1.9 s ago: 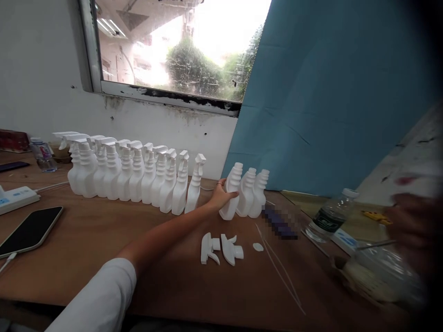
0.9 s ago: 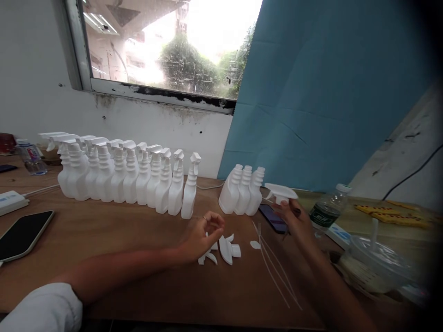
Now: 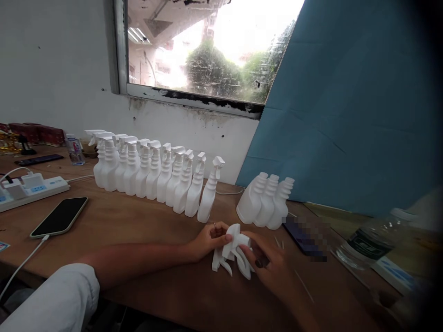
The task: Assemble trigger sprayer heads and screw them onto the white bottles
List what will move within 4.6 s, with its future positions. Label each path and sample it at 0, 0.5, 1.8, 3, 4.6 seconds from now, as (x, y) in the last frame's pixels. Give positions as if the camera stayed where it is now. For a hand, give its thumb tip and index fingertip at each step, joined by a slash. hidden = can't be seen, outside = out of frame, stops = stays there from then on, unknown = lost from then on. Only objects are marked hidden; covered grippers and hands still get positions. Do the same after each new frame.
white trigger sprayer head: (235, 241) (219, 228) (217, 238) (218, 234) (205, 254)
dark-handled metal pick tool: (259, 254) (279, 261) (267, 265) (251, 272) hidden
left hand: (233, 239)/(233, 237) (221, 217)/(222, 227) (226, 225)/(218, 233) (220, 217)/(221, 238) (213, 237)/(209, 230)
right hand: (242, 247)/(239, 236) (273, 250)/(262, 249) (249, 255)/(243, 259) (237, 261)/(226, 245) (210, 175)/(215, 172)

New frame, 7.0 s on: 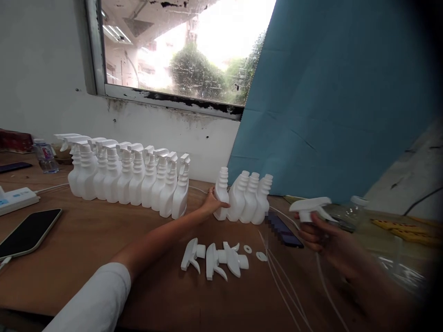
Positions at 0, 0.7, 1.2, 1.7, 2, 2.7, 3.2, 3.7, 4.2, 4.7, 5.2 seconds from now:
white trigger sprayer head: (310, 207) (288, 218) (291, 210) (229, 229) (212, 217) (205, 223) (205, 221) (206, 229) (202, 223) (205, 226) (209, 222)
dark-handled metal pick tool: hidden hidden hidden hidden hidden (240, 232) (239, 235) (244, 231) (230, 243) (232, 251) (264, 242)
thin translucent dip tube: (324, 281) (305, 285) hidden hidden hidden hidden hidden hidden hidden hidden hidden
left hand: (232, 206)/(218, 186) (230, 202)/(218, 190) (232, 278)/(239, 260) (232, 238)/(233, 221) (213, 209)/(216, 210) (209, 205)/(207, 216) (209, 202)/(205, 212) (215, 210)/(209, 222) (210, 208)/(208, 220) (215, 209)/(210, 225) (213, 221)/(211, 214)
right hand: (309, 211)/(298, 217) (277, 221)/(289, 232) (283, 212)/(287, 213) (232, 238)/(228, 229) (245, 219)/(240, 211) (234, 226)/(230, 229) (230, 228)/(220, 229) (239, 219)/(229, 230) (221, 240)/(209, 232) (218, 236)/(206, 223) (248, 237)/(240, 236)

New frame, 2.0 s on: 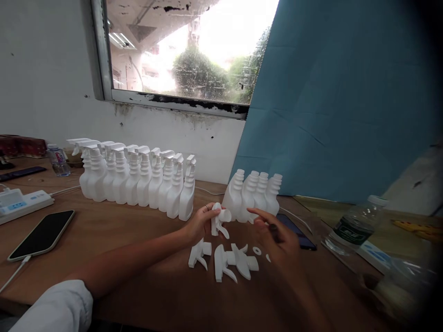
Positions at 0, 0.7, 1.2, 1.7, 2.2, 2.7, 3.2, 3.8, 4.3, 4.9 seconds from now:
white trigger sprayer head: (219, 219) (212, 225) (212, 222) (213, 230) (209, 224) (212, 228) (216, 223) (221, 232) (216, 238) (219, 243)
white trigger sprayer head: (191, 161) (191, 161) (191, 161) (191, 161) (191, 161) (191, 161) (191, 161) (191, 161) (191, 161) (201, 165)
dark-handled metal pick tool: hidden (250, 234) (249, 237) (254, 233) (240, 245) (242, 253) (274, 244) (280, 248) (204, 174) (206, 175)
left hand: (221, 210)/(223, 212) (217, 206)/(214, 217) (216, 204)/(212, 214) (222, 212)/(216, 223) (217, 209)/(215, 222) (222, 210)/(218, 226) (221, 222)/(218, 215) (216, 238)/(224, 232) (226, 250)/(226, 249) (225, 218)/(214, 225)
right hand: (254, 221)/(248, 212) (243, 228)/(239, 231) (238, 230)/(229, 231) (248, 221)/(237, 232) (230, 243)/(217, 234) (226, 238)/(214, 225) (257, 239)/(249, 238) (260, 239)/(247, 235) (191, 176)/(195, 169) (194, 174)/(200, 172)

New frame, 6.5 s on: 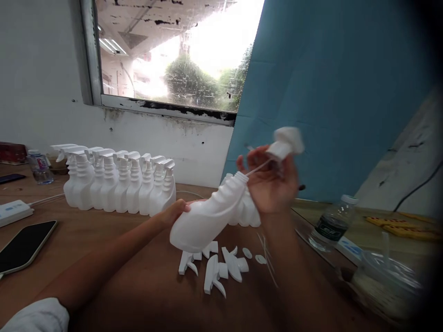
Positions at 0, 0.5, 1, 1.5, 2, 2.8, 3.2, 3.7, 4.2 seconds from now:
white trigger sprayer head: (286, 144) (368, 184) (286, 211) (246, 221) (201, 216) stops
dark-handled metal pick tool: (294, 184) (346, 196) (303, 219) (268, 238) (248, 240) (232, 248) (232, 246) (237, 249) (227, 251)
thin translucent dip tube: (258, 168) (348, 283) (310, 285) (309, 290) (306, 297) stops
left hand: (195, 211)/(215, 202) (208, 201)/(203, 186) (212, 206)/(206, 190) (212, 231)/(211, 218) (204, 213)/(205, 215) (207, 214)/(199, 214) (210, 223)/(203, 219) (208, 219)/(204, 220) (206, 214)/(203, 223)
right hand: (291, 149)/(272, 149) (372, 190)/(357, 191) (285, 215)/(287, 223) (249, 229)/(247, 229) (237, 224)/(230, 222) (216, 234)/(220, 246) (214, 234)/(223, 246) (220, 233)/(227, 246) (213, 239)/(215, 245)

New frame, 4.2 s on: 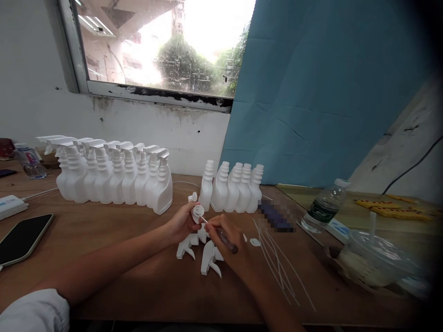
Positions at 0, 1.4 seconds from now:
white trigger sprayer head: (197, 208) (189, 228)
dark-handled metal pick tool: (221, 236) (264, 219)
left hand: (202, 203)/(199, 211) (194, 212)/(190, 215)
right hand: (208, 226)/(210, 231) (249, 209)/(248, 224)

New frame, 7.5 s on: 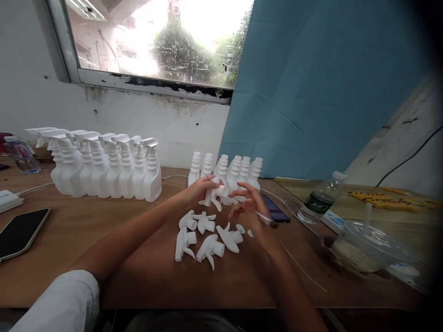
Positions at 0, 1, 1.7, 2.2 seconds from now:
white trigger sprayer head: (214, 191) (210, 189) (212, 194) (179, 204)
dark-handled metal pick tool: (263, 218) (245, 212) (240, 219) (259, 210)
left hand: (224, 186)/(222, 187) (218, 189)/(215, 189) (218, 186)/(217, 194) (191, 205)/(187, 203)
right hand: (246, 198)/(237, 189) (230, 200)/(229, 208) (226, 206)/(217, 199) (243, 205)/(241, 212)

